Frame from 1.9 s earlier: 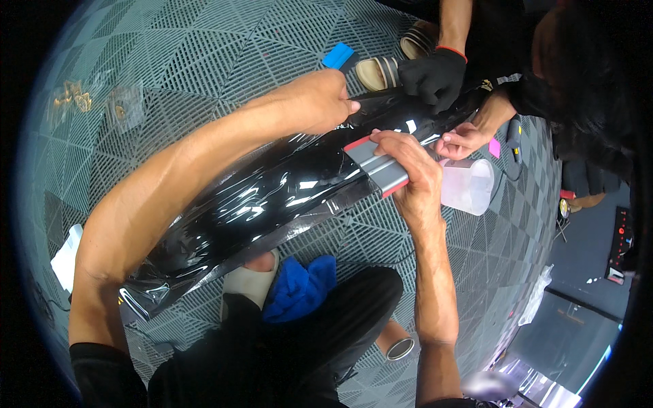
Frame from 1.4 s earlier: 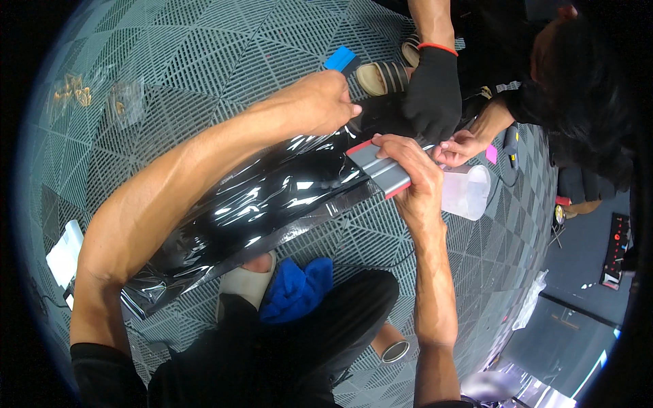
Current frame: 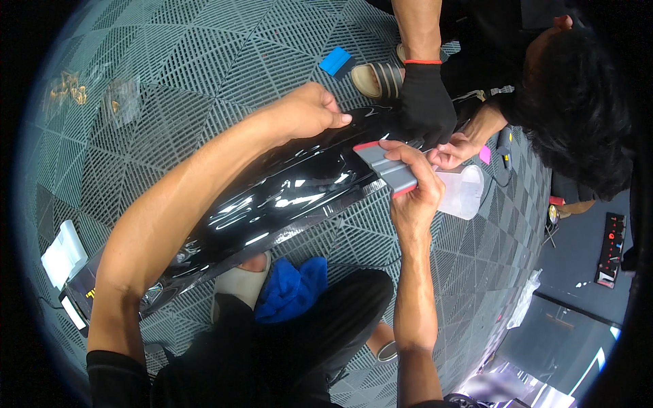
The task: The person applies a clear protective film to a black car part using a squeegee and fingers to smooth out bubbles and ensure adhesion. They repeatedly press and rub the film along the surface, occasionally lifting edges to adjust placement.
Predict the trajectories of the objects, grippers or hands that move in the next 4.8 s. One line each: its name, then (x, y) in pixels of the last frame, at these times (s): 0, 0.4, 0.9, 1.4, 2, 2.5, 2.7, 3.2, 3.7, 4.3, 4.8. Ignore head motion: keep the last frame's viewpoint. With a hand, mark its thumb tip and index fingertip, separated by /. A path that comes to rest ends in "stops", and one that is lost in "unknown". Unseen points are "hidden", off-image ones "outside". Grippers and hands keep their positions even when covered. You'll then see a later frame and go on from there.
grey squeegee with red edges: (386, 167) (433, 134) (413, 175) (400, 156) (402, 150) (402, 148) (403, 147) (412, 147) (386, 119) (356, 120) (353, 123)
clear protective film: (286, 196) (286, 197) (290, 199) (286, 202) (281, 207) (282, 209) (282, 209) (279, 216) (281, 221) (282, 226) (284, 228)
long glossy black car part: (316, 173) (320, 174) (340, 170) (335, 175) (330, 178) (331, 179) (332, 177) (331, 173) (333, 168) (333, 174) (335, 176)
left hand: (351, 118)/(333, 126) (351, 128)/(336, 138) (342, 142)/(375, 129) (346, 165)/(367, 144) (337, 169)/(355, 145) (327, 171)/(347, 147) (321, 175)/(341, 150) (316, 178)/(335, 152) (318, 183)/(335, 154) (320, 189)/(334, 154) (319, 192)/(334, 161)
right hand: (380, 168)/(390, 152) (415, 140)/(440, 122) (408, 176)/(431, 161) (406, 157)/(418, 142) (408, 152)/(420, 136) (408, 147)/(418, 135) (408, 148)/(419, 139) (409, 145)/(424, 129) (374, 127)/(392, 101) (357, 131)/(366, 95) (355, 133)/(362, 98)

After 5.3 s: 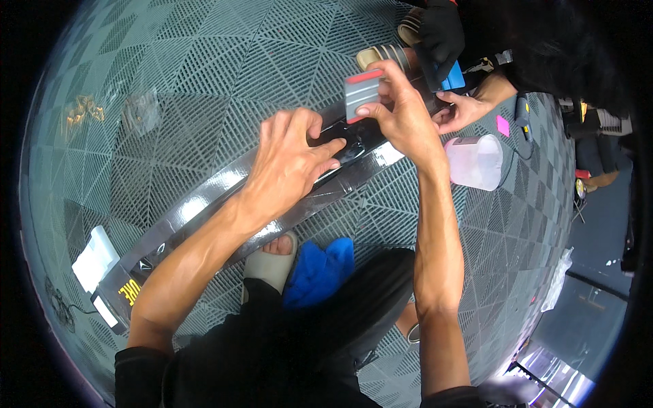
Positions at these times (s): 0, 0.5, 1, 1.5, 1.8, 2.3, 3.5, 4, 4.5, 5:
grey squeegee with red edges: (363, 96) (352, 97) (448, 110) (400, 142) (397, 139) (394, 133) (398, 134) (402, 130) stops
clear protective film: (306, 201) (306, 201) (323, 181) (305, 167) (309, 165) stops
long glossy black car part: (345, 151) (346, 150) (348, 140) (340, 142) stops
left hand: (332, 168)/(341, 144) (330, 165)/(340, 141) (329, 165)/(339, 142) (357, 95)/(346, 91) (376, 98)/(371, 107) (376, 93)/(360, 91) (381, 90)/(361, 85) (381, 86)/(361, 84) (380, 79)/(361, 80) (375, 77)/(359, 83)
right hand: (359, 106)/(362, 70) (351, 110)/(350, 75) (431, 104)/(460, 101) (393, 143)/(407, 138) (389, 142)/(402, 135) (388, 137)/(400, 125) (392, 136)/(404, 125) (397, 132)/(407, 120) (399, 132)/(406, 118) (402, 132)/(397, 107)

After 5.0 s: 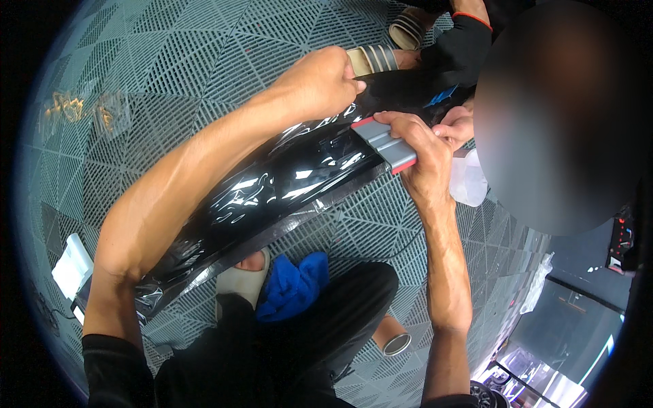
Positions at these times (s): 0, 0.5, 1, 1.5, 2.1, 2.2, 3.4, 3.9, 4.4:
grey squeegee with red edges: (385, 145) (383, 134) (391, 110) (375, 113) (402, 221) (398, 222) (326, 188) (305, 178) (320, 191)
clear protective film: (283, 182) (279, 181) (279, 184) (277, 187) (275, 160) (271, 159) (265, 131) (275, 132) (292, 152)
left hand: (360, 85)/(341, 90) (362, 86)/(341, 96) (362, 89)/(345, 97) (363, 98)/(351, 107) (328, 87)/(329, 97) (325, 86)/(327, 96) (293, 50)/(296, 60) (301, 79)/(300, 89) (322, 91)/(322, 100)
right hand: (386, 149)/(383, 122) (386, 138)/(386, 112) (395, 109)/(393, 98) (393, 114)/(383, 100) (409, 216)/(407, 202) (405, 216)/(401, 205) (318, 177)/(329, 177) (297, 159)/(309, 150) (306, 172)/(311, 167)

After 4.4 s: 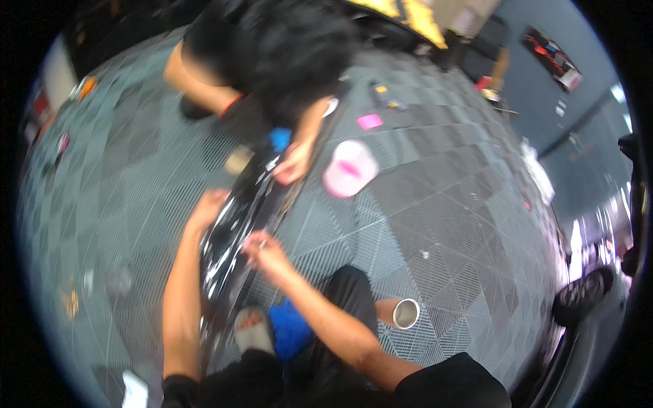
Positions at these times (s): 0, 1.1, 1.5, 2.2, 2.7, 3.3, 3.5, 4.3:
grey squeegee with red edges: (259, 250) (268, 272) (267, 274) (266, 274) (265, 276) (263, 275) (267, 278) (260, 252)
clear protective film: (233, 240) (226, 263) (223, 269) (221, 271) (219, 272) (218, 274) (220, 273) (224, 255)
left hand: (227, 195)/(232, 200) (213, 230)/(222, 241) (215, 234)/(213, 238) (214, 230)/(211, 239) (214, 229)/(211, 238) (214, 229)/(211, 238) (215, 230)/(211, 238) (210, 240)/(215, 240)
right hand: (242, 244)/(245, 240) (247, 246)/(252, 248) (252, 246)/(255, 250) (250, 248)/(254, 251) (246, 253)/(255, 256) (248, 252)/(256, 255) (245, 254)/(253, 257) (235, 256)/(261, 246)

